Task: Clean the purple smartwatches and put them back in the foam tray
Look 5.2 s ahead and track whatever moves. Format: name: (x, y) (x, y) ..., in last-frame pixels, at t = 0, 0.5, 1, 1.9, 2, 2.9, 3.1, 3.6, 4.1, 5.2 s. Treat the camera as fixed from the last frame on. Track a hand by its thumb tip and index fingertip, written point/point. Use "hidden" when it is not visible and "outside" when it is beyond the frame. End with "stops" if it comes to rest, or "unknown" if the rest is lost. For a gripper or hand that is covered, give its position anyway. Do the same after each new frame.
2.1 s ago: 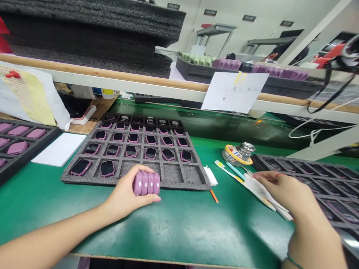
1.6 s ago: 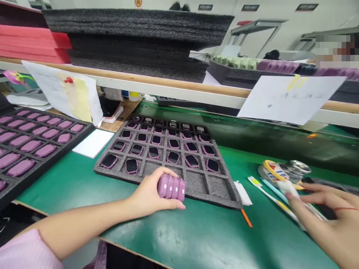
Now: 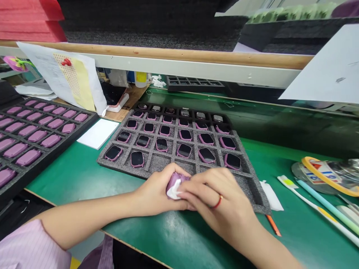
stack of four purple smartwatches: (177, 185) (182, 188) (180, 185) (181, 182) (178, 181) (177, 177) (177, 179) (180, 182) (182, 185) (182, 185)
long white cleaning cloth: (174, 190) (213, 172) (188, 200) (323, 172) outside (298, 198) stops
white and yellow toothbrush: (320, 211) (320, 211) (320, 211) (320, 211) (320, 211) (275, 185) (264, 179) (215, 192) (229, 163) (224, 165)
left hand: (195, 209)/(186, 179) (197, 212)/(185, 180) (197, 212)/(186, 178) (194, 207)/(183, 177) (195, 200)/(184, 167) (195, 202)/(181, 168) (196, 203)/(181, 171) (196, 207)/(184, 175) (198, 213)/(186, 179) (199, 210)/(186, 179)
right hand: (189, 184)/(185, 185) (204, 173)/(203, 174) (193, 183)/(194, 185) (269, 158)/(271, 162) (314, 165)/(315, 169) unknown

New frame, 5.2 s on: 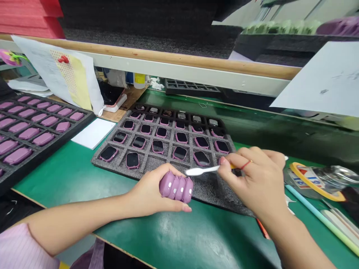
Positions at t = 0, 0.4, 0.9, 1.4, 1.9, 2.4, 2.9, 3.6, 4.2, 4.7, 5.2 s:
stack of four purple smartwatches: (176, 188) (176, 188) (175, 188) (175, 186) (178, 191) (190, 204) (189, 205) (190, 205) (189, 205) (185, 203) (171, 185)
white and yellow toothbrush: (218, 168) (210, 185) (232, 170) (257, 190) (277, 207) stops
left hand: (192, 213)/(180, 181) (191, 215)/(181, 181) (189, 213)/(179, 180) (193, 213)/(181, 177) (199, 222)/(184, 176) (190, 191)/(191, 180) (204, 238)/(193, 182) (199, 226)/(194, 180) (198, 221)/(194, 181) (198, 239)/(192, 183) (188, 206)/(177, 164)
right hand: (214, 161)/(217, 175) (219, 162)/(222, 175) (226, 160)/(227, 173) unknown

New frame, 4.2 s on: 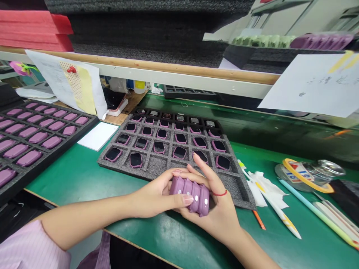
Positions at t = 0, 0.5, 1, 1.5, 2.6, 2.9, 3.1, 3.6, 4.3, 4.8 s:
stack of four purple smartwatches: (190, 196) (187, 195) (173, 181) (171, 177) (175, 181) (175, 181) (175, 181) (176, 183) stops
small folded white wipe: (257, 194) (257, 194) (257, 194) (258, 188) (243, 168) (197, 190) (196, 189) (197, 186) (185, 185) (181, 195)
left hand: (198, 208)/(193, 176) (198, 224)/(192, 178) (189, 198)/(178, 162) (187, 191)/(179, 167) (188, 202)/(181, 172) (189, 200)/(183, 174) (189, 199)/(182, 174) (190, 204)/(185, 178) (189, 205)/(182, 178) (186, 201)/(184, 178)
right hand: (176, 199)/(185, 166) (173, 203)/(189, 159) (176, 213)/(190, 159) (262, 187)/(258, 175) (235, 162)/(236, 160) (193, 187)/(186, 185) (193, 187)/(187, 185) (194, 190)/(189, 188) (188, 185)/(180, 184) (185, 187)/(178, 184)

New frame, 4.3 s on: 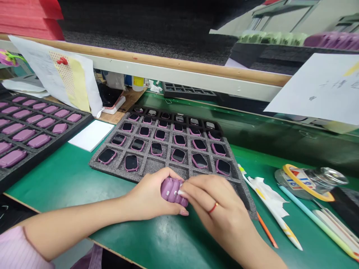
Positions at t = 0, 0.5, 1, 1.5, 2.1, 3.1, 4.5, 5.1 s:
long white cleaning cloth: (271, 197) (271, 197) (271, 197) (271, 197) (271, 197) (271, 197) (196, 193) (205, 195)
small folded white wipe: (184, 194) (179, 206) (182, 199) (187, 197) (187, 202) (277, 183) (276, 189) (276, 189)
left hand: (187, 216)/(180, 184) (184, 212)/(182, 185) (185, 211)/(182, 186) (185, 207)/(181, 184) (185, 211)/(181, 186) (186, 208)/(179, 183) (189, 217)/(178, 183) (189, 215)/(178, 183)
right hand: (187, 195)/(178, 194) (184, 197)/(176, 194) (185, 196)/(180, 194) (185, 197)/(180, 194) (186, 196)/(180, 196) (266, 177)/(264, 177) (194, 189)/(191, 190) (202, 188)/(201, 187)

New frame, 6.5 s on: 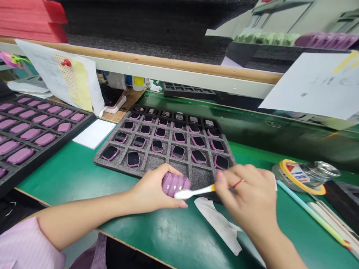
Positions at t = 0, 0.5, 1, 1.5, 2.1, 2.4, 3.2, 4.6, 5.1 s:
stack of four purple smartwatches: (176, 185) (175, 186) (176, 185) (175, 185) (175, 185) (174, 185) (175, 185) (188, 200) (186, 199)
white and yellow toothbrush: (210, 188) (222, 172) (216, 172) (212, 189) (212, 186) (210, 187) hidden (269, 203) (269, 203)
left hand: (188, 209)/(179, 178) (187, 209)/(179, 179) (187, 209)/(178, 179) (187, 209)/(178, 178) (186, 206)/(178, 177) (185, 205)/(179, 177) (190, 205)/(178, 175) (209, 237)/(195, 187) (205, 234)/(191, 185)

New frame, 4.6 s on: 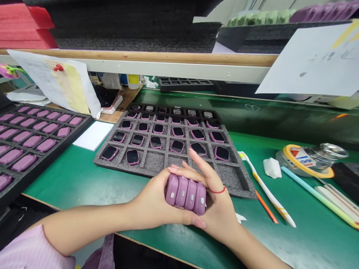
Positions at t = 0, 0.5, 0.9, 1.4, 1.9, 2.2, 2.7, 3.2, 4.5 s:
stack of four purple smartwatches: (186, 194) (184, 193) (192, 195) (192, 197) (192, 197) (191, 197) (190, 199) (184, 200) (181, 204)
left hand: (208, 229)/(193, 181) (204, 226)/(189, 179) (186, 177)/(192, 179) (183, 175)/(193, 178) (181, 174)/(190, 176) (180, 173)/(191, 180) (194, 203)/(200, 183) (199, 211)/(199, 186) (201, 233)/(198, 194)
right hand: (169, 206)/(181, 161) (170, 199)/(177, 164) (175, 201)/(196, 154) (175, 203)/(198, 154) (173, 203)/(196, 152) (174, 202)/(199, 151) (177, 201)/(197, 156) (173, 203)/(194, 158) (206, 219)/(198, 154)

